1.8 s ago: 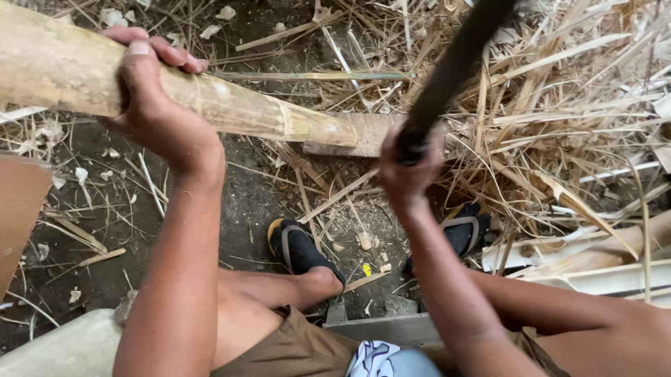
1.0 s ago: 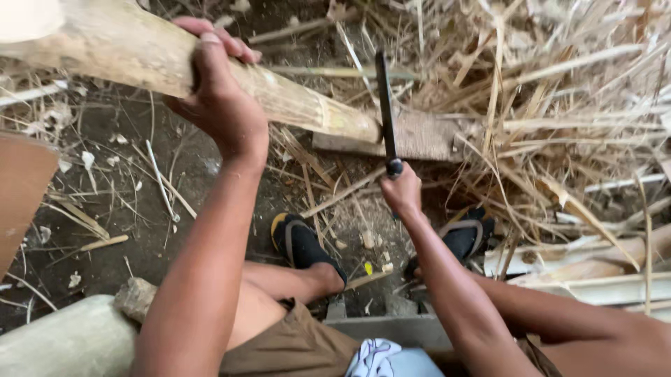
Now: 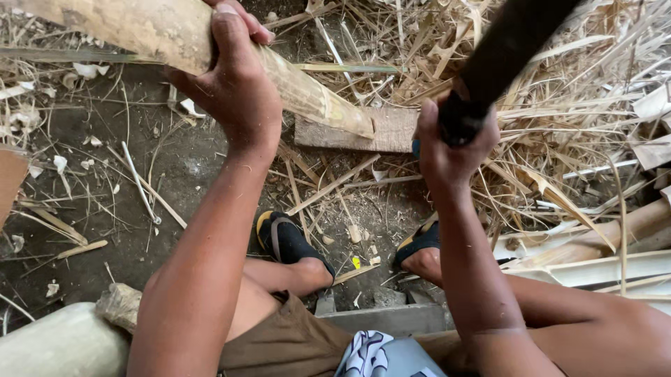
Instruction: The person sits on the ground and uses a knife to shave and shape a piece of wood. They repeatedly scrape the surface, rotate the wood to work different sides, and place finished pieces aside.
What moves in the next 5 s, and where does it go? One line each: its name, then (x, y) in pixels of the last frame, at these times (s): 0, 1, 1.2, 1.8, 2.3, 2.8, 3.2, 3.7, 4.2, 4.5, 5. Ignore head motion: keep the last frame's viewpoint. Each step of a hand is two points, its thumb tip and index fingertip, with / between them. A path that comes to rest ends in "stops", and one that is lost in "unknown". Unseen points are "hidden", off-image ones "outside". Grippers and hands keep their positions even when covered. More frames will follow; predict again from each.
machete with dark blade and blue-tipped handle: (493, 68) (387, 127) (382, 100) (430, 121) (430, 121) (430, 121) (430, 121) (430, 121) (413, 139) (413, 157) (387, 125)
pale mottled split bamboo piece: (252, 65) (269, 66) (251, 50) (531, 57) outside (666, 201) hidden hidden hidden hidden hidden
tan split bamboo piece with cream interior: (598, 272) (598, 272) (598, 272) (598, 272) (598, 272) (565, 269) (633, 243) (548, 173) (416, 66) (353, 52) (379, 97)
left hand: (226, 12)/(242, 25) (249, 19)/(247, 12) (276, 26)/(281, 27) (512, 160)/(501, 155) (594, 257)/(591, 237) (533, 259)/(528, 253) (594, 202)/(587, 180) unknown
right hand: (423, 116)/(430, 121) (392, 167)/(404, 154) (390, 147)/(405, 107) (491, 218)/(520, 195) (620, 255)/(625, 256) (495, 264)/(525, 274) (547, 221)/(566, 220) (441, 184)/(471, 146) (413, 187)/(422, 168) (407, 194)/(418, 185) (389, 179)/(397, 173)

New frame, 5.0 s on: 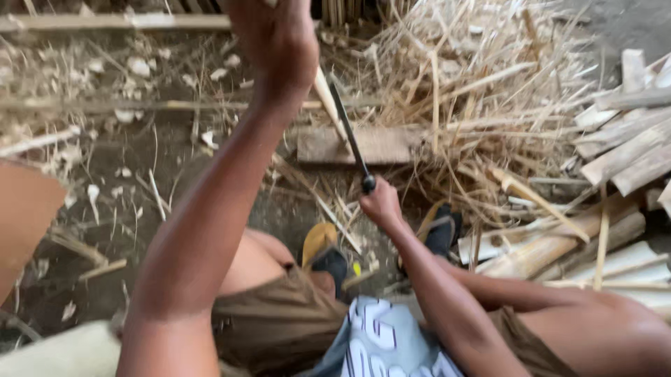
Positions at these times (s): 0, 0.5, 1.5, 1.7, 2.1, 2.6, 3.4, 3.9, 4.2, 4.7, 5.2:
machete with dark blade and blue-tipped handle: (355, 152) (366, 169) (359, 178) (345, 178) (362, 175) (341, 163) (313, 159) (314, 162) (335, 179) (350, 188) (354, 163)
tan split bamboo piece with cream interior: (322, 89) (329, 111) (325, 128) (330, 148) (335, 162) (329, 158) (312, 139) (290, 128) (269, 130) (270, 128) (339, 157)
left hand: (290, 2)/outside (308, 21)/(302, 10) (290, 102)/(276, 66) (311, 150)/(289, 120) (320, 169)/(295, 151) (316, 175)/(285, 159) (269, 138)/(230, 117) (237, 111)/(199, 73) (198, 99)/(168, 67) (206, 106)/(174, 71) (302, 172)/(274, 140)
right hand: (361, 195)/(367, 189) (367, 193)/(374, 195) (366, 219)/(377, 209) (358, 235)/(373, 222) (364, 246)/(377, 235) (356, 233)/(366, 224) (353, 218)/(361, 206) (345, 210)/(347, 203) (346, 207)/(349, 201) (359, 213)/(365, 208) (369, 212)/(373, 210)

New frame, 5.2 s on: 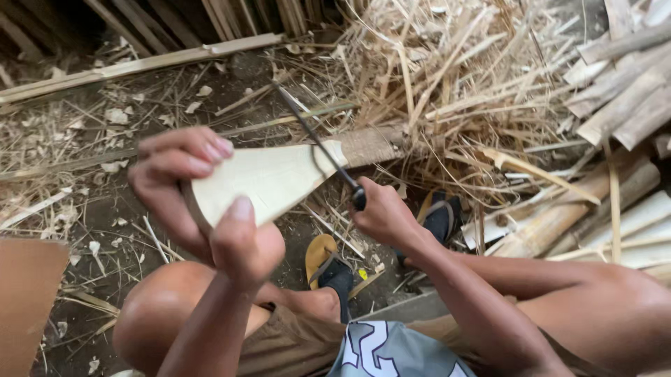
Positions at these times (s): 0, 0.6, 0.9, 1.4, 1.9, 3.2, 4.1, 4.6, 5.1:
machete with dark blade and blue-tipped handle: (333, 160) (321, 158) (324, 159) (322, 161) (309, 168) (350, 171) (313, 156) (336, 164) (339, 156)
tan split bamboo piece with cream interior: (275, 178) (302, 173) (304, 176) (271, 167) (245, 167) (229, 144) (257, 162) (244, 156) (198, 163)
left hand: (237, 201)/(199, 175) (267, 210)/(242, 189) (265, 209)/(240, 196) (217, 178)/(187, 170) (162, 174)/(135, 160) (144, 135)/(120, 115) (188, 157)/(233, 142) (137, 135)/(191, 124) (43, 169)/(127, 142)
right hand: (356, 209)/(360, 204) (337, 217)/(346, 211) (333, 216)/(344, 207) (338, 207)/(345, 202) (331, 215)/(336, 210) (360, 202)/(364, 198) (352, 221)/(362, 211) (353, 205)/(356, 202) (355, 195)/(358, 189)

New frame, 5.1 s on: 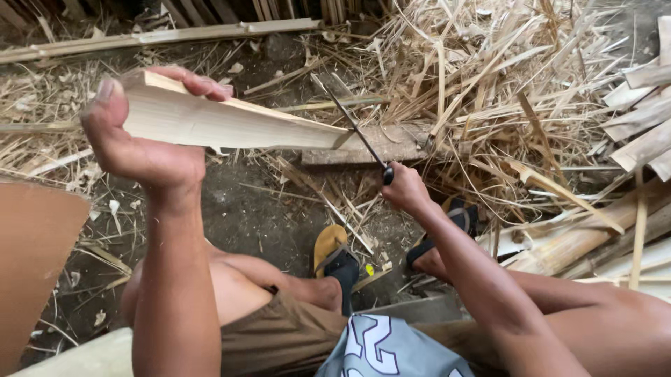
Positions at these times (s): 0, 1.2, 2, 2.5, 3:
machete with dark blade and blue-tipped handle: (367, 145) (310, 154) (374, 159) (315, 144) (363, 161)
tan split bamboo piece with cream interior: (241, 124) (251, 129) (237, 120) (271, 112) (258, 106)
left hand: (109, 107)/(180, 95) (115, 101)/(168, 72) (99, 100)/(137, 73) (233, 80)/(204, 74) (218, 73)/(184, 57)
right hand: (378, 185)/(381, 180) (350, 197)/(353, 186) (382, 204)/(387, 200) (346, 210)/(354, 201) (373, 198)/(374, 197)

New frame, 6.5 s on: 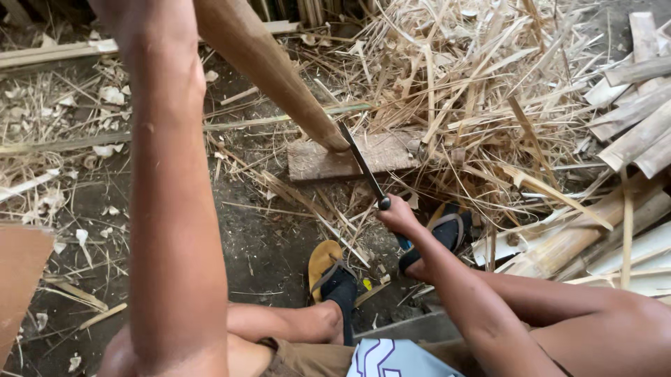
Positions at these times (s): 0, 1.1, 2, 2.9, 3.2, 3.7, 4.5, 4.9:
machete with dark blade and blue-tipped handle: (370, 178) (366, 175) (389, 110) (371, 154) (369, 130) (365, 160) (398, 115) (366, 136)
tan split bamboo piece with cream interior: hidden (227, 94) (221, 101) (235, 112) (223, 110) (227, 107) (221, 104) (212, 107)
right hand: (375, 213)/(381, 208) (367, 205)/(377, 198) (376, 146)/(386, 141) (370, 168)/(376, 170) (367, 170)/(374, 165) (368, 189)/(375, 186) (373, 163)/(381, 160) (367, 182)/(376, 180)

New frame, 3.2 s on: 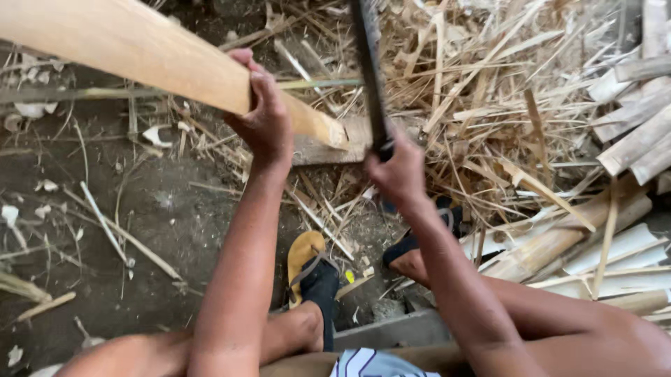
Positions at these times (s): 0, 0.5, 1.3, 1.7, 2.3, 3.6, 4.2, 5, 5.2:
machete with dark blade and blue-tipped handle: (374, 105) (363, 137) (410, 90) (367, 108) (373, 178) (380, 168) (340, 184) (363, 148) (358, 158)
tan split bamboo piece with cream interior: (199, 71) (204, 68) (197, 62) (185, 66) (271, 188) (327, 186) (319, 205) (236, 173) (215, 155)
left hand: (263, 68)/(251, 52) (270, 69)/(265, 58) (269, 71)/(267, 57) (262, 71)/(254, 56) (283, 187)/(274, 193) (208, 151)/(136, 78) (190, 181)/(115, 191) (7, 154)/outside outside
right hand: (368, 151)/(377, 146) (365, 169)/(373, 165) (376, 144)/(385, 141) (365, 161)/(374, 159) (366, 208)/(369, 207) (382, 209)/(386, 204) (364, 233)/(371, 217) (365, 181)/(370, 177) (365, 195)/(368, 194)

